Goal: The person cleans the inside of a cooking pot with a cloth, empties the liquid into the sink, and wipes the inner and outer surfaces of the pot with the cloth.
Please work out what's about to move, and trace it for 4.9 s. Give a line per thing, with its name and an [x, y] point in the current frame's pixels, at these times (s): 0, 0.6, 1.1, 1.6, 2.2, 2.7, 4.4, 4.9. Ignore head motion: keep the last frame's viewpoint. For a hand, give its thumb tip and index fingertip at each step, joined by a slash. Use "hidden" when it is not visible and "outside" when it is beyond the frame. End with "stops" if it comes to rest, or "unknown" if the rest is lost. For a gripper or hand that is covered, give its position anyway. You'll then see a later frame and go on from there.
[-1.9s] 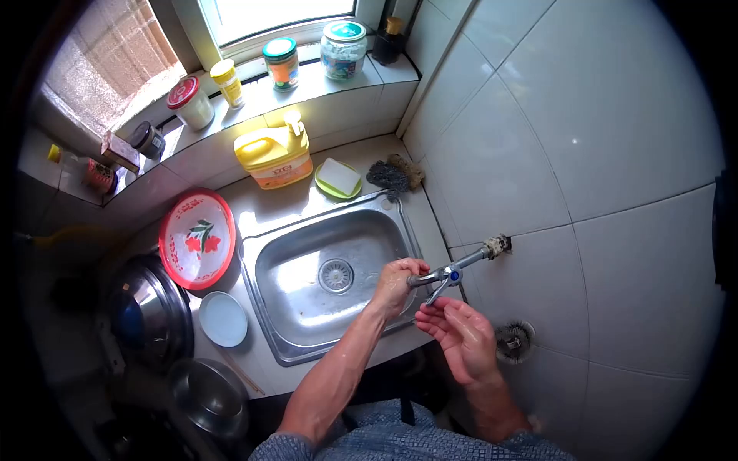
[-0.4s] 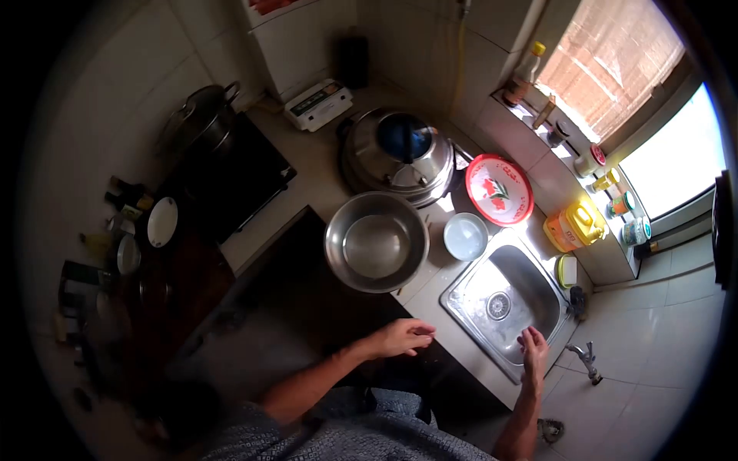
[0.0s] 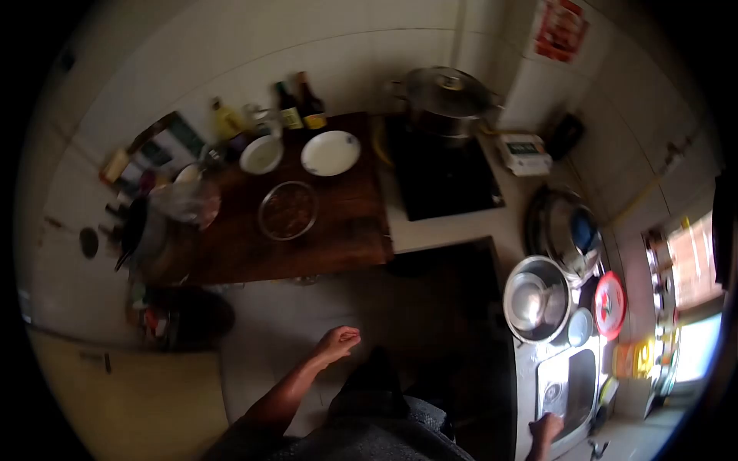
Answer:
left hand: [360, 339]/[359, 333] [276, 352]/[281, 351] [229, 366]/[232, 371] [113, 260]/[125, 263] [122, 265]/[123, 252] [121, 259]/[125, 256] unknown
right hand: [543, 405]/[550, 399] [467, 328]/[469, 320] [410, 297]/[414, 288] [295, 303]/[302, 297] [293, 294]/[301, 290] [206, 254]/[213, 246] unknown

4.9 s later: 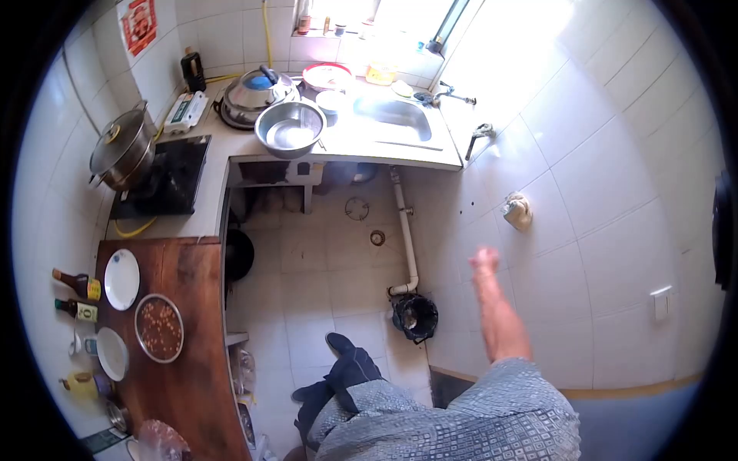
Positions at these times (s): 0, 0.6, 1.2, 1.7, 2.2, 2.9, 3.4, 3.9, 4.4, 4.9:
beige dishcloth: [518, 211] [518, 214] [532, 255] [395, 337] [318, 379] [251, 432] hidden outside outside outside
left hand: [270, 451]/[270, 450] [297, 450]/[298, 451] [381, 354]/[381, 350] [392, 352]/[395, 345] [304, 380]/[312, 367] outside outside unknown
right hand: [478, 245]/[483, 248] [528, 221]/[529, 224] [538, 253]/[539, 252] [586, 315]/[596, 303] [622, 308]/[635, 299] [237, 428]/[233, 429] unknown

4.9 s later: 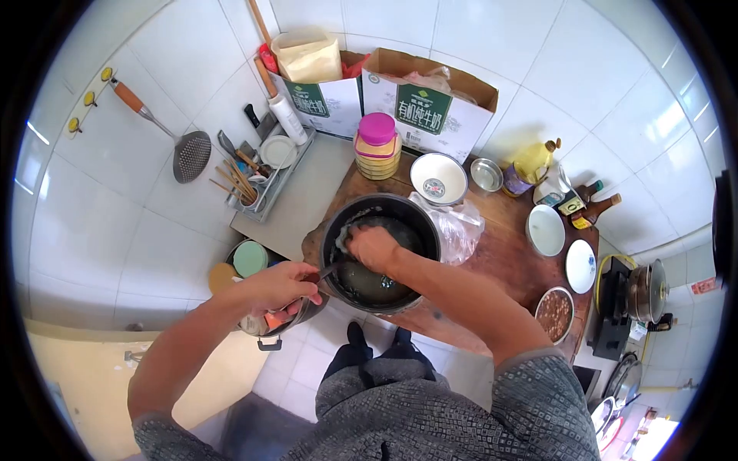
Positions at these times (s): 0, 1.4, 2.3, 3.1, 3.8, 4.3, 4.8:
steel ladle with dark red handle: [330, 270] [333, 274] [343, 281] [343, 281] [341, 280] [339, 285] [349, 298]
beige dishcloth: [347, 237] [387, 255] [365, 242] [371, 235] [359, 243] [365, 235] [363, 266]
left hand: [314, 291]/[320, 278] [298, 324]/[310, 296] [305, 324]/[324, 293] [312, 329]/[322, 303] [316, 324]/[324, 299] [305, 336]/[314, 312] [304, 343]/[317, 322]
right hand: [356, 252]/[355, 246] [388, 235]/[389, 231] [374, 240]/[372, 233] [372, 236]/[370, 238] [362, 258]/[367, 245] [372, 237]/[378, 234] [359, 251]/[362, 257]

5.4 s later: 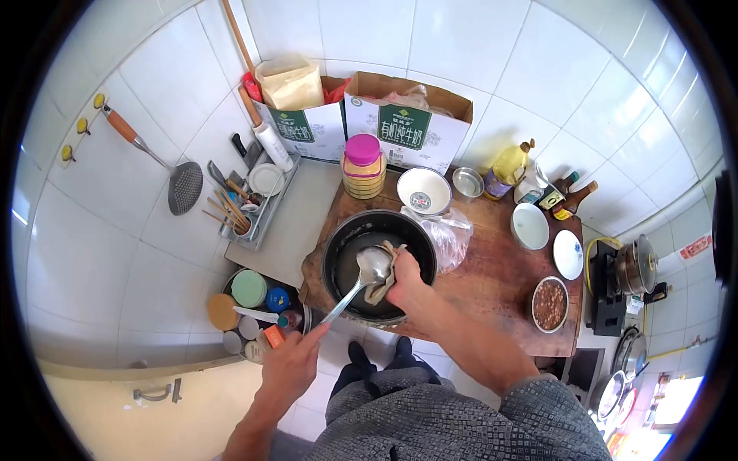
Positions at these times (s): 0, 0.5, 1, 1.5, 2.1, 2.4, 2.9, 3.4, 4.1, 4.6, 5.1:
steel ladle with dark red handle: [348, 297] [344, 279] [340, 285] [328, 282] [479, 299] [491, 287] [478, 294] stops
beige dishcloth: [383, 278] [378, 274] [387, 244] [375, 279] [437, 276] [441, 276] [419, 258] [419, 258] [419, 258] [419, 258] [356, 272]
clear plastic bag: [447, 236] [447, 236] [447, 236] [447, 236] [447, 236] [447, 236] [452, 235] [471, 205] [284, 137] [313, 177] [313, 177]
left hand: [316, 348]/[326, 327] [330, 336]/[329, 306] [317, 333]/[328, 312] [312, 339]/[317, 315] [498, 311]/[493, 325] [510, 300]/[499, 312] [443, 238]/[446, 217] [466, 181]/[463, 183] [289, 102]/[293, 105] [318, 180]/[314, 170] [336, 235]/[336, 221]
right hand: [393, 245]/[377, 243] [375, 256]/[365, 257] [369, 255]/[379, 243] [371, 291]/[359, 284] [356, 313]/[358, 297] [361, 320]/[361, 305] [364, 326]/[357, 310] [365, 324]/[362, 310] [363, 322]/[361, 306] [370, 291]/[368, 273] [353, 270]/[354, 269]

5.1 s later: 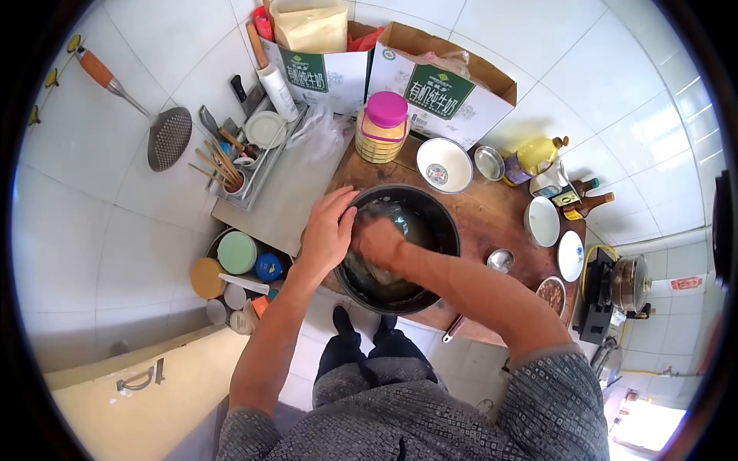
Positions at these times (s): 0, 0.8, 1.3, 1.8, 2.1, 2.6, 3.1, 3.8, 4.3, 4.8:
dark metal cooking pot: [397, 249] [400, 250] [397, 247] [395, 248] [384, 241] [386, 243] [384, 242] [389, 251] stops
beige dishcloth: [376, 260] [368, 241] [374, 222] [373, 274] [362, 236] [409, 283] [384, 222] [374, 230] [380, 220] [357, 241]
left hand: [353, 210]/[354, 193] [353, 211]/[358, 191] [345, 213]/[350, 194] [341, 217]/[344, 198] [325, 228]/[326, 206] [327, 225]/[327, 205] [322, 234]/[322, 214] [327, 248]/[325, 234] [333, 213]/[336, 202] [336, 213]/[339, 204]
right hand: [362, 247]/[361, 245] [356, 264]/[355, 259] [366, 212]/[366, 207] [373, 291]/[364, 289] [353, 250]/[342, 240] [400, 286]/[397, 282] [347, 222]/[339, 207] [348, 224]/[355, 214] [365, 211]/[369, 206] [343, 233]/[344, 221]

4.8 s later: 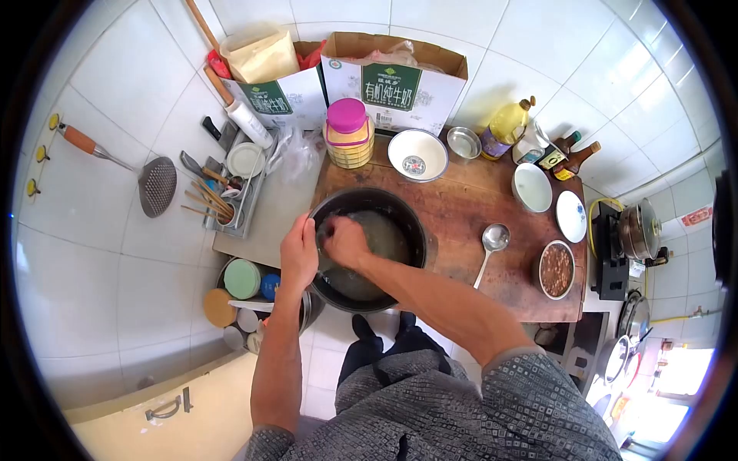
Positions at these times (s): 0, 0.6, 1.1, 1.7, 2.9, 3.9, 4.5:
beige dishcloth: [325, 242] [351, 281] [344, 228] [338, 220] [338, 256] [343, 229] [346, 228]
left hand: [310, 221]/[314, 213] [307, 229]/[308, 218] [307, 230]/[308, 221] [311, 263]/[311, 250] [317, 233]/[321, 226] [310, 247]/[311, 239] [310, 248]/[309, 241]
right hand: [326, 239]/[326, 228] [384, 295]/[376, 296] [354, 208]/[361, 199] [339, 212]/[344, 206] [339, 238]/[341, 231] [356, 212]/[359, 211] [357, 211]/[355, 214]

